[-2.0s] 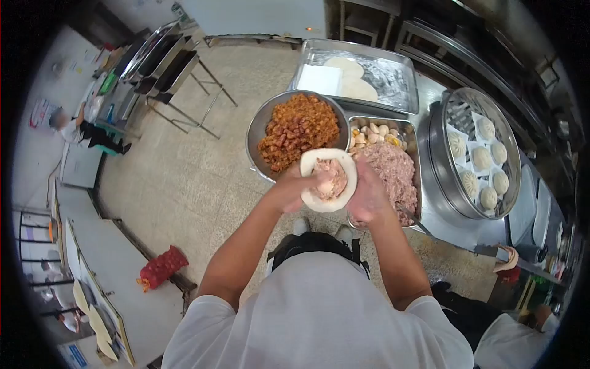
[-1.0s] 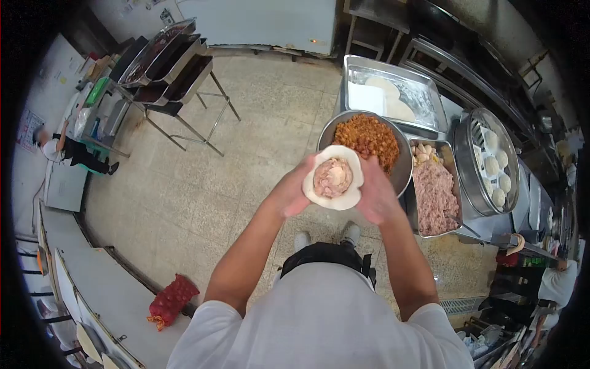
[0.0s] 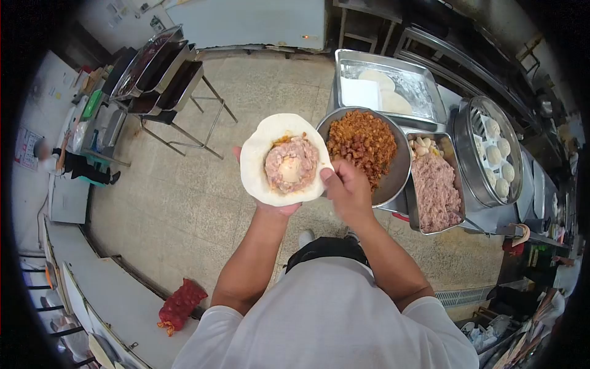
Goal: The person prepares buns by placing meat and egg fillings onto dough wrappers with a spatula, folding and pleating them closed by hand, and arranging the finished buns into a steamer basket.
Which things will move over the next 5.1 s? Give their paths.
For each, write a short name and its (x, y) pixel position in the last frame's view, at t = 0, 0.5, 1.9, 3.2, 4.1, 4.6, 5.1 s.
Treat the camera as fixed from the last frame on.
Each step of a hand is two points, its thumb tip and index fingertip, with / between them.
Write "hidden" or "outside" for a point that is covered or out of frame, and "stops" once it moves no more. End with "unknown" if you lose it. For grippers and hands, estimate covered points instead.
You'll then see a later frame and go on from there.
meat-and-egg filled dough bun: (285, 161) (293, 174) (315, 190) (318, 196) (323, 187) stops
left hand: (238, 150)/(286, 130) (240, 157)/(291, 140) (252, 158)/(322, 152) (264, 155)/(327, 166) (285, 155)/(330, 166) (299, 170)/(327, 167) (320, 181)/(331, 170)
right hand: (322, 172)/(322, 178) (331, 173)/(336, 172) (352, 173)/(356, 162) (350, 190)/(353, 188) (349, 181)/(352, 178) (351, 179)/(352, 176) (357, 175)/(358, 170)

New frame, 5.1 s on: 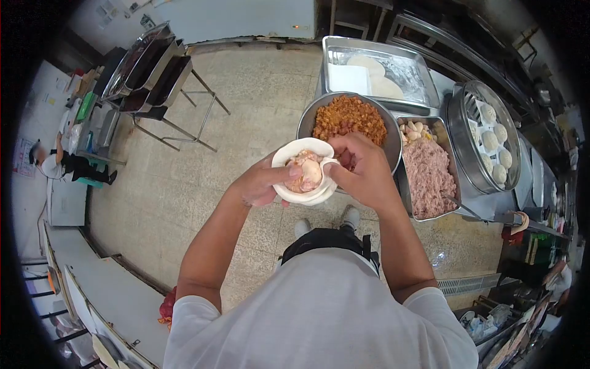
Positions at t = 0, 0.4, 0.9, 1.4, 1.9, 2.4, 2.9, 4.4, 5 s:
left hand: (297, 166)/(312, 154) (305, 166)/(313, 153) (314, 176)/(318, 160) (318, 179)/(321, 164) (267, 150)/(313, 157) (251, 152)/(307, 147) (254, 152)/(309, 145) (259, 153)/(317, 152) (254, 153)/(317, 154)
right hand: (336, 158)/(338, 153) (336, 167)/(339, 164) (333, 175)/(337, 172) (333, 178)/(335, 175) (329, 171)/(335, 170) (321, 168)/(324, 162) (328, 161)/(334, 158) (326, 171)/(332, 168) (327, 174)/(329, 161)

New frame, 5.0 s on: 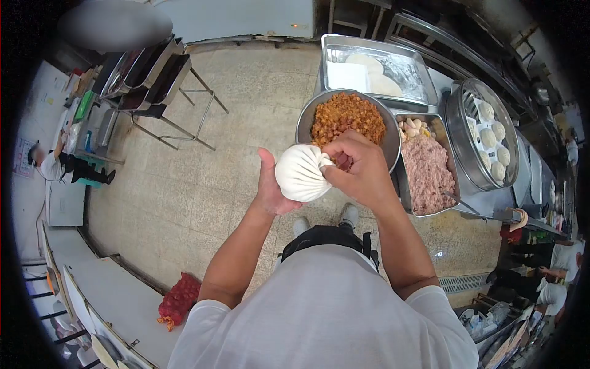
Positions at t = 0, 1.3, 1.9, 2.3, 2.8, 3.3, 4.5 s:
meat-and-egg filled dough bun: (302, 173) (311, 166) (323, 145) (322, 145) (331, 161) (338, 163) (308, 198)
left hand: (254, 147)/(317, 149) (271, 130)/(325, 144) (284, 118)/(338, 132) (281, 121)/(337, 124) (300, 129)/(352, 136) (298, 133)/(351, 135) (279, 158)/(332, 169)
right hand: (328, 168)/(329, 154) (334, 169)/(335, 161) (342, 139)/(344, 135) (343, 149)/(344, 138) (343, 167)/(341, 155) (367, 179)/(370, 166) (315, 213)/(314, 199)

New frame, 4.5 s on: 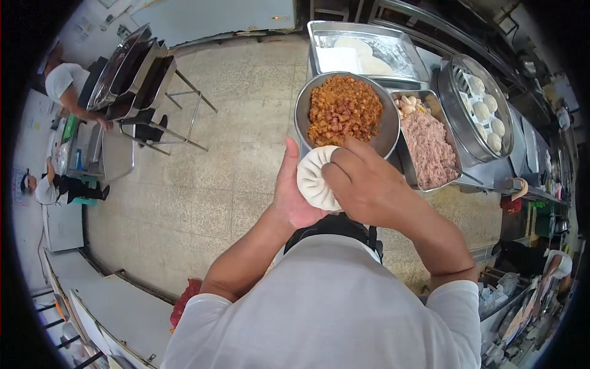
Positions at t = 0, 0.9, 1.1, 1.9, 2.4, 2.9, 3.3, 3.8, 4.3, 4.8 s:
meat-and-egg filled dough bun: (324, 177) (407, 198) (439, 203) (457, 174) (434, 162) (443, 167) (459, 162) (475, 159) (456, 146) (459, 145)
left hand: (287, 140)/(343, 145) (382, 157)/(429, 173) (425, 166)/(460, 184) (440, 132)/(476, 155) (417, 118)/(454, 143) (432, 127)/(463, 147) (456, 144)/(468, 141) (474, 133)/(468, 138) (377, 69)/(367, 59) (336, 60)/(332, 54)
right hand: (335, 190)/(332, 176) (432, 222)/(434, 211) (461, 223)/(462, 212) (481, 186)/(489, 177) (459, 175)/(464, 159) (467, 174)/(470, 162) (492, 158)/(472, 141) (491, 171)/(479, 138) (485, 140)/(457, 126) (485, 138)/(459, 126)

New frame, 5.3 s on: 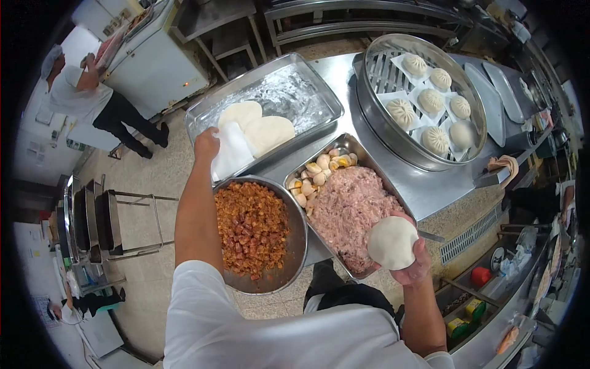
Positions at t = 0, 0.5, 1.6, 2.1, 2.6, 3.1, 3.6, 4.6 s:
meat-and-egg filled dough bun: (393, 243) (397, 238) (487, 201) (478, 163) (409, 78) (389, 74) (385, 75) (386, 78)
white square paper liner: (231, 149) (229, 140) (452, 183) (448, 164) (401, 78) (390, 77) (387, 79) (384, 81)
left hand: (220, 140)/(217, 130) (227, 141)/(214, 115) (470, 198)/(457, 180) (464, 164)/(457, 153) (402, 66)/(408, 66) (392, 85)/(376, 87) (385, 64)/(369, 70) (429, 117)/(414, 108)
right hand: (426, 242)/(393, 212) (428, 236)/(397, 209) (490, 230)/(504, 183) (483, 183)/(491, 150) (418, 85)/(412, 62) (407, 76)/(394, 53) (394, 90)/(376, 61) (429, 67)/(418, 57)

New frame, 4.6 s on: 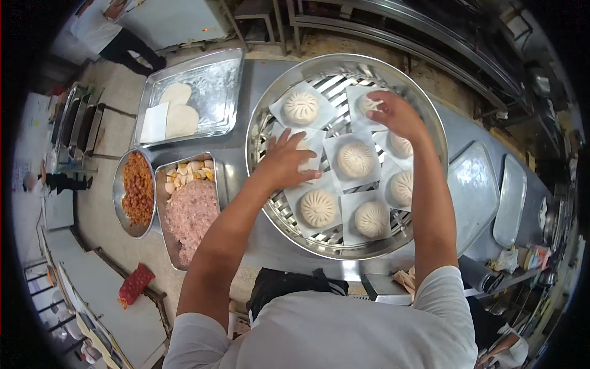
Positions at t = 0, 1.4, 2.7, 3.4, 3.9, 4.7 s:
pleated white bun on paper: (297, 155) (282, 160) (295, 149) (299, 149) (291, 153) (294, 154)
pleated white bun on paper: (372, 105) (374, 107) (374, 107) (370, 103) (357, 92) (363, 95)
pleated white bun on paper: (401, 144) (401, 144) (401, 144) (401, 144) (401, 144) (401, 130)
left hand: (317, 178)/(312, 157) (264, 130)/(275, 135) (319, 177)/(307, 156) (325, 154)/(315, 131) (322, 103)/(308, 90) (309, 147)/(302, 124)
right hand: (368, 116)/(369, 97) (288, 178)/(281, 137) (305, 118)/(292, 92) (360, 117)/(370, 88) (351, 102)/(356, 78) (394, 140)/(400, 115)

